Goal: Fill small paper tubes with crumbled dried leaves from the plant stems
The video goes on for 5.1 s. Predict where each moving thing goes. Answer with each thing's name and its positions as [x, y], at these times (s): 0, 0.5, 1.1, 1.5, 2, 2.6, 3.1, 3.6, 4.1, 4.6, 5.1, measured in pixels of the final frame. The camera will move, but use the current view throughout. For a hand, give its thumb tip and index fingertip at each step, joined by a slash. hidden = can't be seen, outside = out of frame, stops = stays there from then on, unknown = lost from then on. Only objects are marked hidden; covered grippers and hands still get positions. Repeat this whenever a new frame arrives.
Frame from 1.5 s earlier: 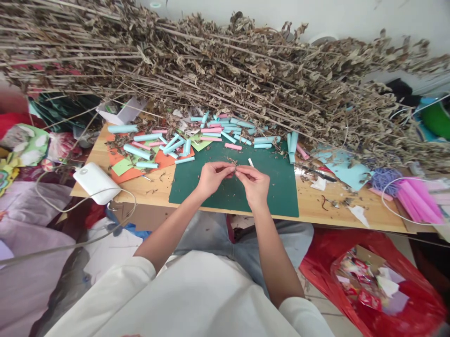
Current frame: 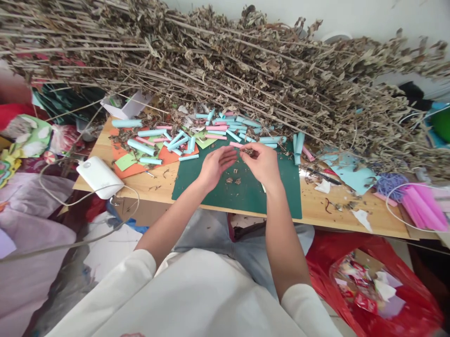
crumbled dried leaves: [250, 153] [222, 160] [206, 157] [207, 157] [226, 164] hidden hidden hidden hidden hidden hidden
left hand: [224, 148]/[234, 149] [224, 144]/[232, 143] [205, 143]/[212, 139] [205, 143]/[212, 139] [228, 148]/[238, 146] [224, 140]/[242, 133] [221, 144]/[238, 131] [225, 141]/[247, 132] [222, 145]/[236, 130] [214, 144]/[234, 134] [214, 146]/[232, 133]
right hand: [242, 154]/[238, 151] [251, 157]/[247, 154] [229, 164]/[231, 159] [230, 168]/[226, 170] [236, 158]/[230, 158] [219, 148]/[226, 121] [231, 155]/[233, 125] [236, 157]/[248, 127] [229, 161]/[235, 130] [222, 157]/[233, 127] [215, 163]/[229, 126]

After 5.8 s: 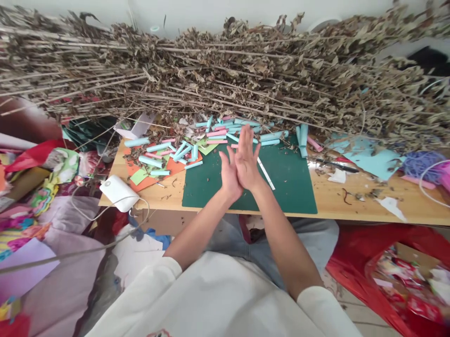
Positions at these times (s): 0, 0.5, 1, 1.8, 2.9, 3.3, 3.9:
right hand: [233, 158]/[243, 132] [235, 158]/[243, 127] [249, 168]/[248, 160] [245, 178]/[246, 171] [245, 179]/[242, 177] [249, 178]/[243, 172] [247, 175]/[244, 174]

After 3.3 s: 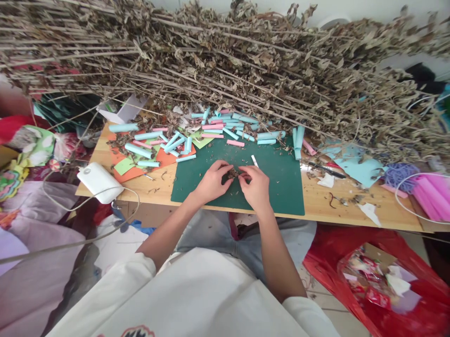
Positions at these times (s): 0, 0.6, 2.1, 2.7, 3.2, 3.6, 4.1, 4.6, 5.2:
left hand: [231, 179]/[237, 168] [230, 174]/[233, 171] [234, 168]/[232, 165] [237, 169]/[236, 165] [235, 165]/[233, 161] [238, 166]/[237, 164] [235, 165]/[236, 164] stops
right hand: [242, 176]/[236, 169] [240, 173]/[237, 172] [235, 171]/[236, 164] [238, 170]/[239, 168] [238, 167]/[240, 162] stops

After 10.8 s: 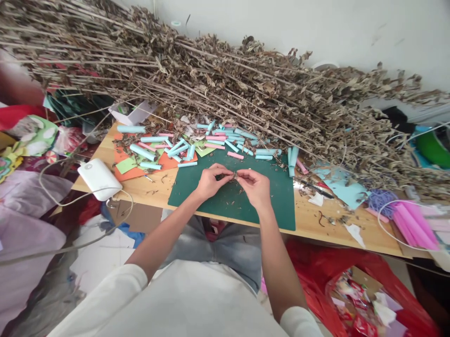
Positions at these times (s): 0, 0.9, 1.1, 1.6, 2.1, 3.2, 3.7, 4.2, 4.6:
small light blue paper tube: [187, 165] [187, 165] [187, 165] [187, 165] [187, 165] [193, 165] [200, 170] [218, 174] [220, 175]
left hand: [233, 178]/[233, 175] [233, 177]/[233, 175] [232, 178]/[234, 175] [231, 177]/[233, 177] [214, 175]/[224, 172] [189, 167]/[192, 162] [201, 173]/[202, 169] [219, 179]/[219, 174] [220, 180]/[220, 175]
right hand: [237, 178]/[237, 173] [235, 180]/[234, 172] [236, 178]/[232, 175] [236, 182]/[233, 177] [234, 180]/[232, 182] [236, 182]/[235, 180] [241, 189]/[240, 183] [237, 188]/[239, 182] [242, 187]/[237, 185]

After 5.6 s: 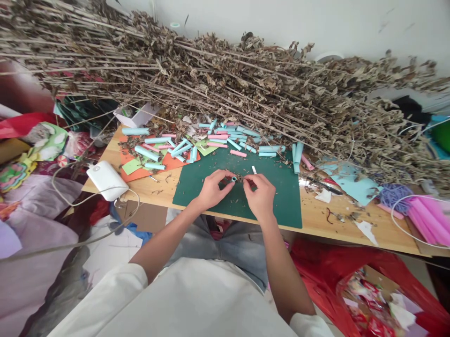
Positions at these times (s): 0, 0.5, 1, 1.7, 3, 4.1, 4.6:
thin white stick: [255, 170] [255, 170] [255, 170] [255, 170] [256, 174] [247, 174] [241, 172]
right hand: [246, 180]/[242, 180] [244, 174]/[244, 175] [236, 178]/[234, 177] [236, 177]/[233, 177] [260, 180]/[258, 176] [245, 177]/[241, 175] [241, 175]/[237, 176]

